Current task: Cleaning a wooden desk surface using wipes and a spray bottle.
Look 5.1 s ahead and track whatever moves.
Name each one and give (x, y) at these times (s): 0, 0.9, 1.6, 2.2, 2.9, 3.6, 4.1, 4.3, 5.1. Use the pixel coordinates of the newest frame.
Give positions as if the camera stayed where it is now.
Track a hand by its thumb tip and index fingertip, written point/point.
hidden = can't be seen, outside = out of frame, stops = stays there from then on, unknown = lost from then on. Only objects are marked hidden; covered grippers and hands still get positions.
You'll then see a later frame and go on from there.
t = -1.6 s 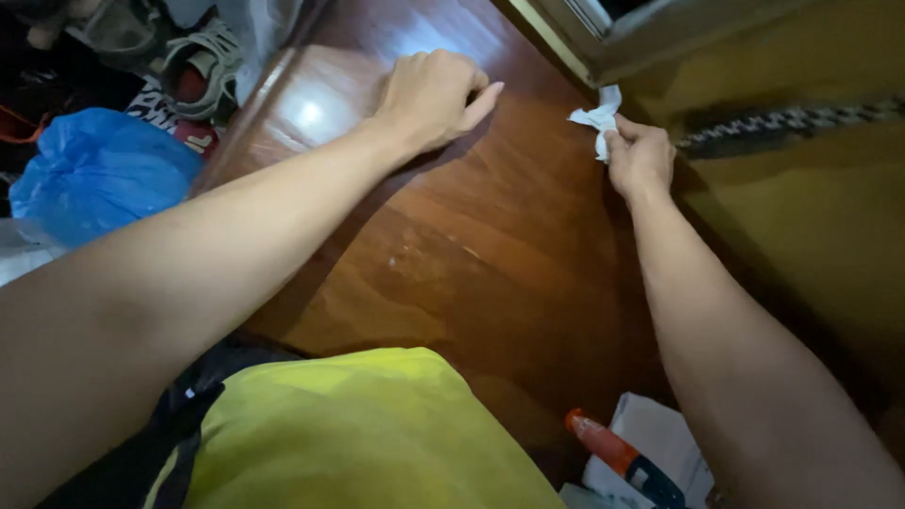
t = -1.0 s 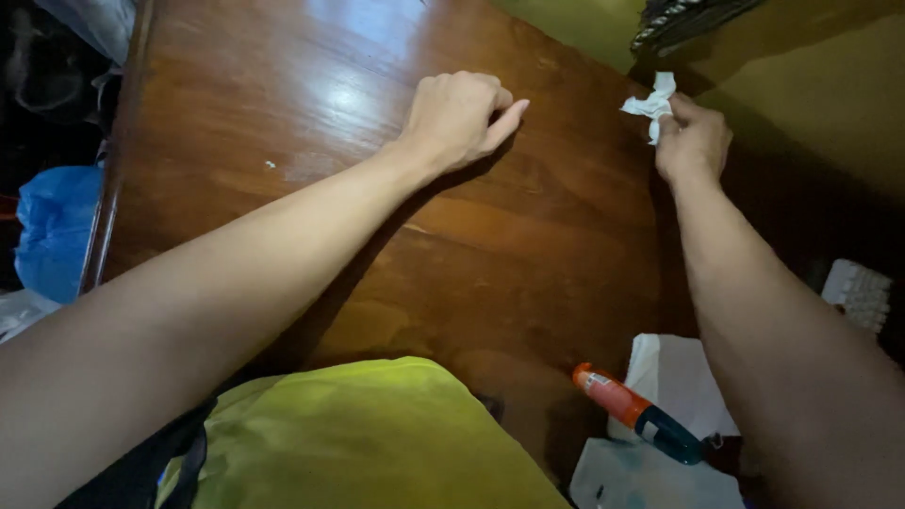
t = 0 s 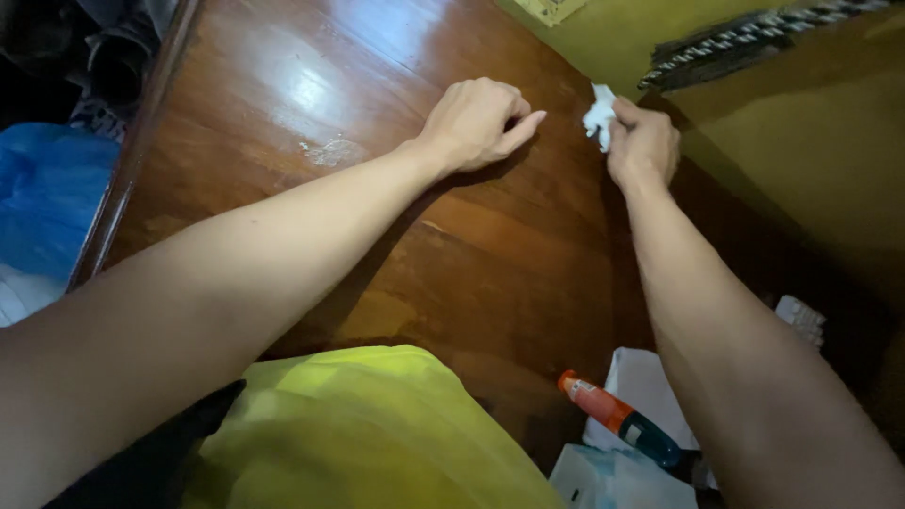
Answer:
small crumpled white wipe: (600, 116) (481, 115) (472, 129) (439, 166) (408, 121) (295, 183) (512, 173) (511, 218) (614, 207)
left hand: (539, 117)/(516, 124) (460, 76)/(442, 99) (437, 150)/(452, 129) (421, 187)/(451, 148) (410, 128)/(418, 101) (286, 198)/(279, 174) (509, 172)/(513, 159) (495, 231)/(510, 213) (602, 198)/(622, 185)
right hand: (613, 124)/(618, 103) (507, 130)/(488, 94) (491, 139)/(492, 121) (441, 191)/(449, 159) (416, 140)/(416, 116) (296, 209)/(288, 185) (513, 185)/(520, 165) (505, 238)/(514, 222) (533, 245)/(601, 228)

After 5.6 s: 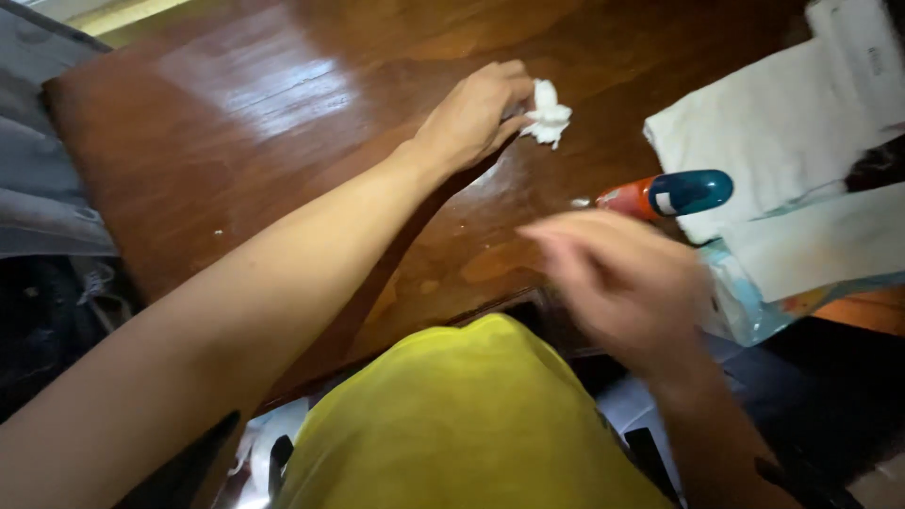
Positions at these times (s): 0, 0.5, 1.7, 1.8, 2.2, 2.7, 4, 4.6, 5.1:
small crumpled white wipe: (546, 115) (530, 131) (511, 127) (508, 125) (501, 117) (501, 120) (488, 126) (400, 119) (317, 106)
large white tissue sheet: (820, 240) (821, 193) outside (822, 54) (618, 17) outside outside outside outside
left hand: (532, 123)/(530, 101) (516, 140)/(520, 121) (502, 134)/(505, 118) (498, 133)/(500, 118) (492, 121)/(493, 107) (496, 123)/(495, 107) (483, 147)/(491, 100) (403, 129)/(394, 95) (307, 108)/(303, 97)
right hand: (556, 236)/(541, 224) (783, 195)/(870, 178) outside outside (585, 84)/(557, 31) outside outside (499, 69)/(467, 24) outside

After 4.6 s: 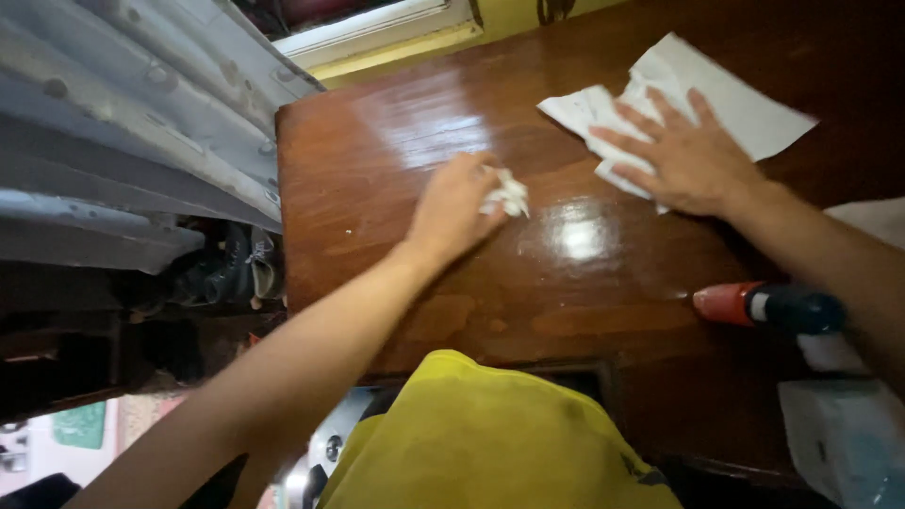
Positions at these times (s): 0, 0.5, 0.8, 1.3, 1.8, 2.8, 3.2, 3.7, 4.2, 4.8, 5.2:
small crumpled white wipe: (506, 194) (441, 166) (509, 193) (562, 215) (484, 203) (504, 182) (460, 164) (471, 156) stops
large white tissue sheet: (676, 116) (822, 87) (672, 129) (756, 110) (792, 101) (826, 90) (823, 106) (773, 155) (716, 180) (576, 264) (610, 206)
orange spray bottle with teal cap: (764, 305) (764, 305) (764, 305) (764, 305) (764, 305) (764, 305) (764, 305) (808, 336) (594, 259) (398, 278) (401, 257)
left hand: (503, 206)/(504, 177) (430, 169)/(430, 160) (494, 198)/(506, 184) (546, 227)/(568, 219) (472, 209)/(474, 200) (491, 192)/(493, 178) (454, 171)/(460, 141) (756, 383)/(777, 296) (591, 294)/(607, 236) (429, 296)/(423, 271) (397, 256)/(407, 237)
right hand: (614, 174)/(595, 126) (757, 92)/(780, 46) (615, 171)/(607, 125) (714, 159)/(695, 108) (745, 125)/(745, 81) (813, 94)/(830, 98) (747, 125)/(756, 82) (709, 190)/(708, 147) (646, 223)/(647, 176) (546, 291)/(548, 239) (572, 230)/(593, 173)

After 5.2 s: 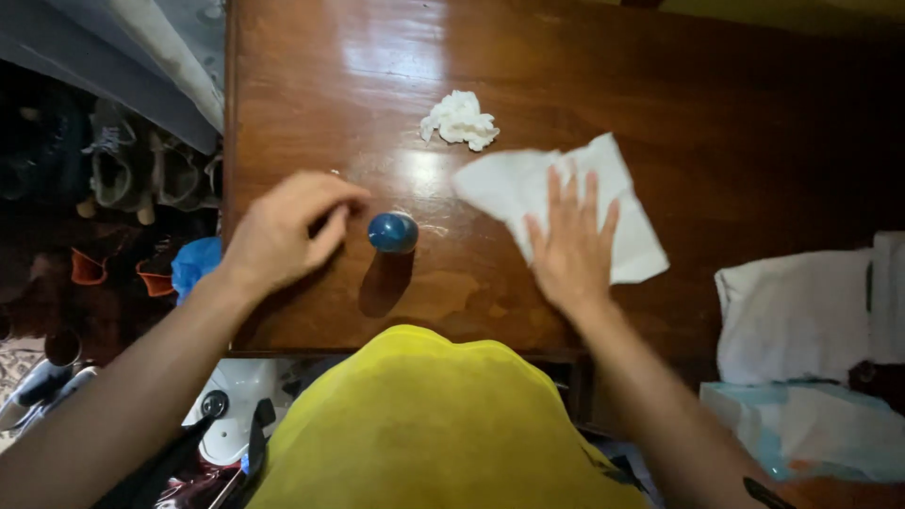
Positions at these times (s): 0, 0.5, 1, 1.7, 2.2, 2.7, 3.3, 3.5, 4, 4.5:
large white tissue sheet: (566, 205) (680, 178) (581, 223) (765, 111) (659, 93) (697, 128) (724, 73) (647, 83) (717, 154) (799, 62)
left hand: (349, 221)/(366, 201) (402, 99)/(407, 81) (417, 81)/(421, 74) (430, 133)/(427, 102) (417, 136)/(423, 121) (419, 134)/(425, 117) (426, 135)/(430, 119) (424, 139)/(430, 123) (430, 127)/(435, 113) (423, 132)/(429, 118)
right hand: (526, 222)/(556, 170) (653, 182)/(687, 145) (543, 234)/(566, 187) (740, 90)/(781, 62) (613, 98)/(630, 52) (661, 135)/(676, 98) (670, 68)/(697, 23) (585, 100)/(584, 54) (660, 164)/(677, 118) (766, 49)/(805, 10)

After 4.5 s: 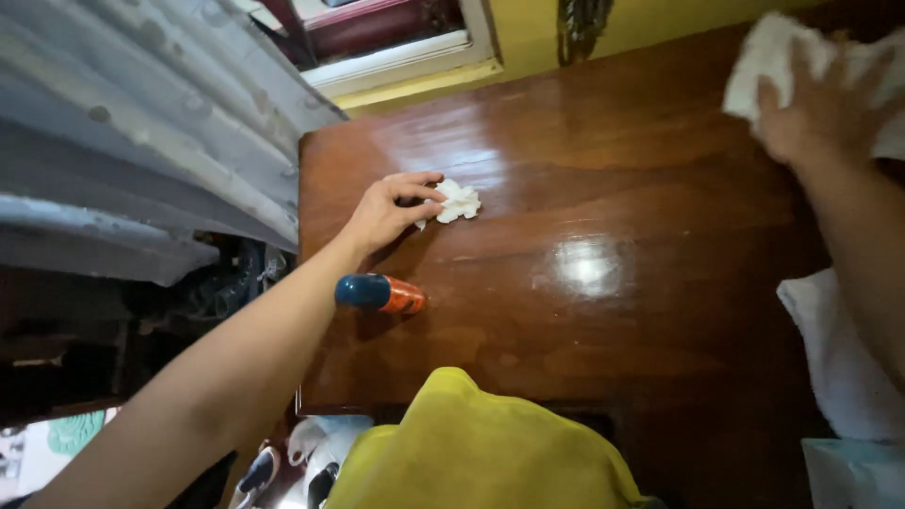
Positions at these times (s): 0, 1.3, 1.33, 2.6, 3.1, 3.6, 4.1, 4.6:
small crumpled white wipe: (455, 201) (429, 194) (429, 194) (429, 198) (423, 198) stops
large white tissue sheet: (813, 85) (622, 220) (617, 217) (552, 263) (538, 185) (477, 183) (503, 120) (469, 137)
left hand: (433, 210)/(438, 198) (417, 202)/(414, 194) (417, 202)/(414, 194) (415, 206)/(414, 198) (418, 199)/(394, 193) (422, 216)/(416, 198) (418, 215)/(409, 197) (416, 216)/(408, 198)
right hand: (767, 81)/(807, 36) (561, 236)/(587, 190) (556, 239)/(579, 193) (537, 289)/(527, 247) (520, 200)/(527, 161) (464, 200)/(446, 168) (483, 110)/(492, 120) (440, 147)/(439, 132)

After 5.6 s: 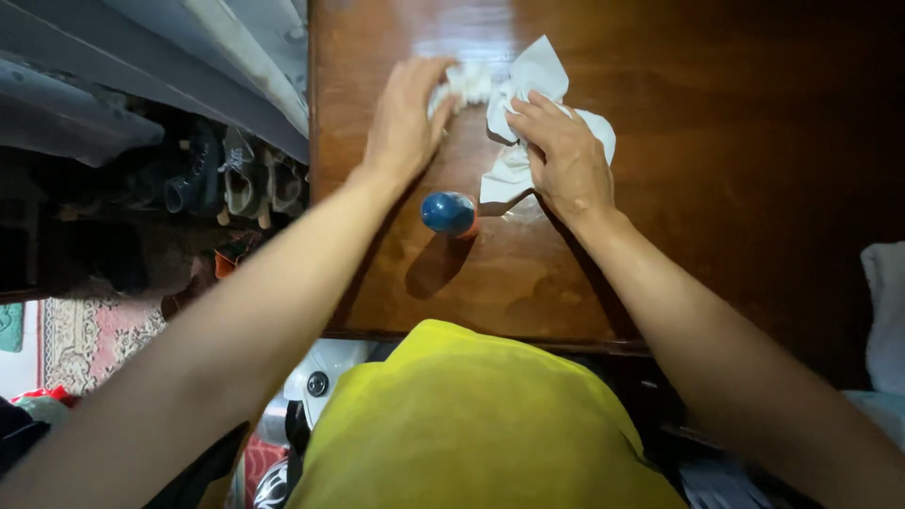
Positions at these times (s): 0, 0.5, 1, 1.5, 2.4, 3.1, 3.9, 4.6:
small crumpled white wipe: (465, 85) (481, 51) (496, 19) (494, 46) (459, 28) (473, 31) (438, 119) (439, 125)
large white tissue sheet: (540, 127) (552, 123) (555, 141) (556, 128) (557, 120) (549, 125) (505, 86) (639, 141)
right hand: (531, 141)/(511, 116) (536, 144)/(517, 116) (542, 164)/(526, 129) (546, 151)/(530, 118) (541, 145)/(527, 118) (538, 151)/(523, 124) (479, 128)/(464, 66) (587, 164)/(635, 103)

